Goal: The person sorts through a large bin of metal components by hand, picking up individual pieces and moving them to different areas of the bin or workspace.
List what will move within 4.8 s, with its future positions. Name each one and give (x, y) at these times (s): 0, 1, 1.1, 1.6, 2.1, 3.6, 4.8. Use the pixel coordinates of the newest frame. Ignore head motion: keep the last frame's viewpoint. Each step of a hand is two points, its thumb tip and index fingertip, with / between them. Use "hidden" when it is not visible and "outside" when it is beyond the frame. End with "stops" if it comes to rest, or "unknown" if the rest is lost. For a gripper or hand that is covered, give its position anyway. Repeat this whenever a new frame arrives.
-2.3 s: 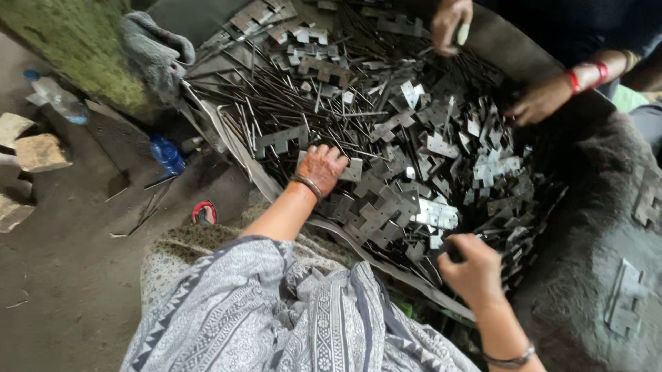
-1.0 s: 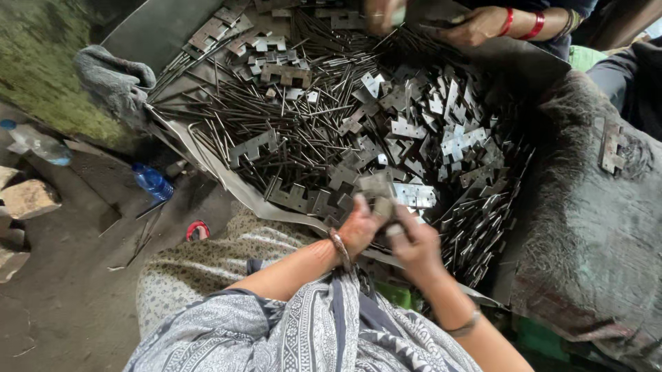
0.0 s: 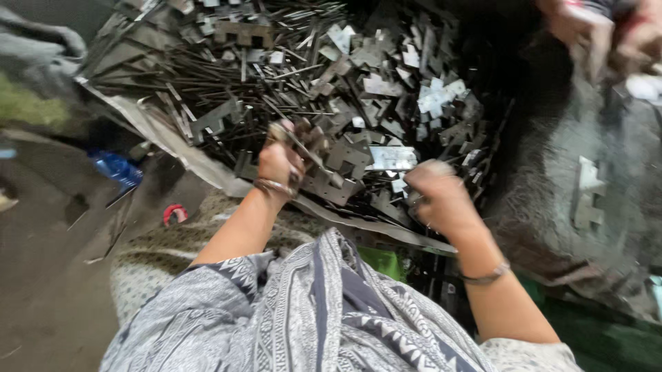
notched metal hinge leaf: hidden (288, 144) (288, 146) (251, 153) (324, 179) (596, 203) hidden
notched metal hinge leaf: hidden (384, 182) (384, 185) (429, 185) (337, 198) (606, 209) hidden
notched metal hinge leaf: hidden hidden hidden hidden hidden (276, 173) (263, 151)
thin metal hinge pin: (306, 152) hidden hidden (279, 153) hidden hidden hidden
left hand: (288, 126)/(300, 123) (295, 151)/(302, 134) (294, 152)/(302, 131) (253, 123)/(264, 123) (323, 158)/(344, 167) (253, 138)/(259, 140) (280, 128)/(288, 128)
right hand: (428, 201)/(412, 183) (401, 208)/(382, 207) (398, 205)/(381, 203) (430, 190)/(426, 176) (352, 223)/(341, 196) (466, 177)/(478, 178) (413, 187)/(416, 166)

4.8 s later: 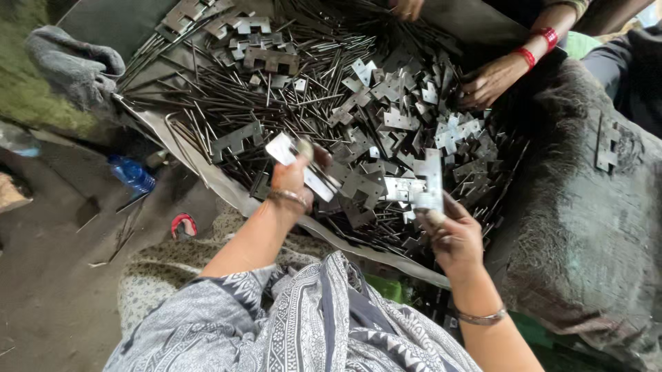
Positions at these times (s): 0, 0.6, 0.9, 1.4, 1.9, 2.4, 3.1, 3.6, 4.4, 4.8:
notched metal hinge leaf: (300, 166) (438, 197) (657, 212) (616, 241) (616, 241) (616, 241) hidden hidden hidden hidden
notched metal hinge leaf: (428, 183) (453, 198) outside (626, 247) (626, 247) (626, 247) hidden hidden hidden hidden
notched metal hinge leaf: hidden hidden hidden hidden (322, 141) (322, 131) (389, 201) (471, 216) (604, 240) (604, 240)
notched metal hinge leaf: hidden hidden hidden hidden (433, 237) (478, 221) (398, 207) (481, 221) (616, 244) (616, 244)
left hand: (312, 146)/(320, 147) (389, 202)/(379, 176) (343, 177)/(331, 154) (349, 167)/(352, 157) (321, 145)/(322, 131) (333, 132)/(332, 131) (382, 205)/(379, 193) (351, 205)/(346, 181) (274, 134)/(284, 135) (312, 148)/(322, 128)
right hand: (435, 215)/(439, 195) (460, 217)/(462, 200) (644, 243)/outside (455, 236)/(455, 206) (450, 244)/(444, 229) (502, 201)/(495, 197) (398, 215)/(399, 185) (620, 239)/(643, 223) (475, 208)/(479, 192) (447, 227)/(434, 210)

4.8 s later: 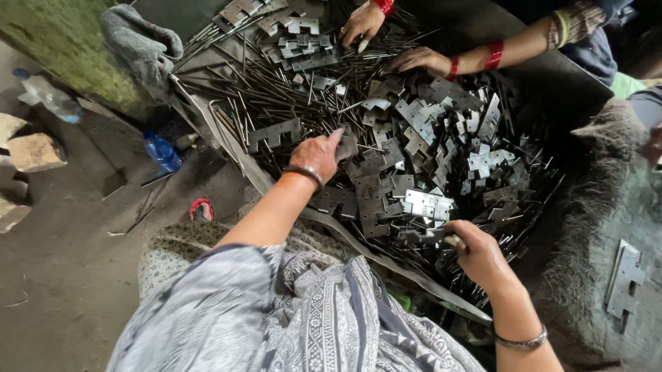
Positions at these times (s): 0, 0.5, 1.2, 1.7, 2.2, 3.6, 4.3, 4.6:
notched metal hinge leaf: (345, 147) (348, 144) (375, 198) (543, 223) (607, 255) (616, 288) stops
notched metal hinge leaf: (432, 238) (467, 232) (378, 218) (563, 226) (623, 258) (628, 291) stops
notched metal hinge leaf: hidden hidden hidden hidden hidden hidden (350, 161) (336, 142)
notched metal hinge leaf: hidden hidden hidden hidden hidden (429, 233) (427, 233) (454, 230)
left hand: (331, 151)/(342, 132) (355, 142)/(349, 140) (387, 193)/(397, 207) (292, 181)/(282, 166) (308, 188)/(276, 156) (284, 118)/(288, 117) (340, 159)/(341, 153) (340, 151)/(341, 140)
right hand: (457, 244)/(446, 226) (492, 225)/(494, 221) (384, 238)/(382, 203) (543, 238)/(560, 224) (593, 257)/(618, 273) (443, 237)/(444, 225) (462, 233)/(465, 224) (470, 214)/(462, 212)

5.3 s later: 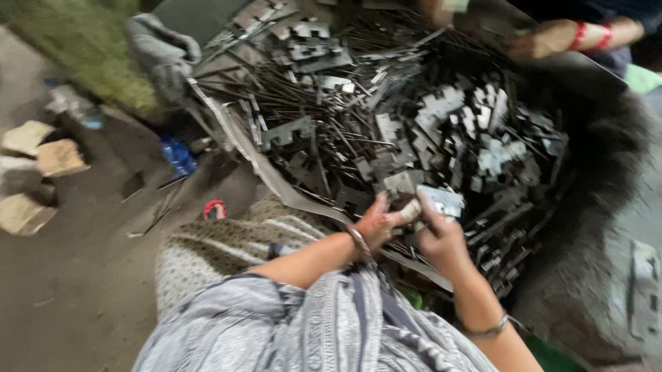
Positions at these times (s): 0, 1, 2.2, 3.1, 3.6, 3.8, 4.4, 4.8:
notched metal hinge leaf: (397, 190) hidden hidden hidden outside stops
notched metal hinge leaf: (410, 193) hidden hidden hidden outside stops
notched metal hinge leaf: hidden hidden (333, 177) (353, 203) (424, 218) (509, 226) (630, 260) (623, 280)
notched metal hinge leaf: hidden hidden (465, 213) (428, 216) (443, 223) (525, 230) (642, 266) (636, 284)
left hand: (410, 204)/(409, 195) (364, 197)/(383, 182) (335, 175)/(340, 160) (362, 185)/(375, 178) (397, 222)/(400, 208) (362, 212)/(348, 183) (380, 209)/(378, 191) (346, 165)/(341, 159)
right hand: (413, 231)/(411, 194) (583, 246)/(594, 232) (455, 222)/(463, 193) (426, 230)/(430, 204) (455, 243)/(444, 211) (525, 252)/(521, 217) (622, 279)/(638, 257) (453, 229)/(449, 201)

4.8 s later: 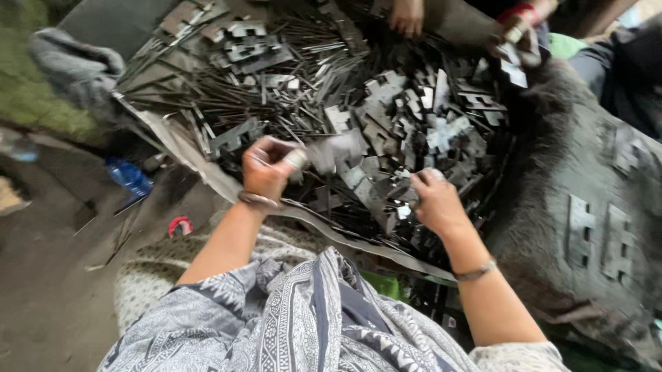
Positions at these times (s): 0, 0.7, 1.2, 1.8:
notched metal hinge leaf: hidden (297, 160) (274, 134) (345, 186)
notched metal hinge leaf: hidden (404, 203) (449, 197) (354, 205)
left hand: (303, 153)/(297, 148) (299, 161)/(301, 160) (294, 136)/(294, 134) (356, 180)/(371, 186)
right hand: (419, 204)/(412, 177) (426, 211)/(419, 198) (476, 181)/(476, 177) (365, 227)/(348, 191)

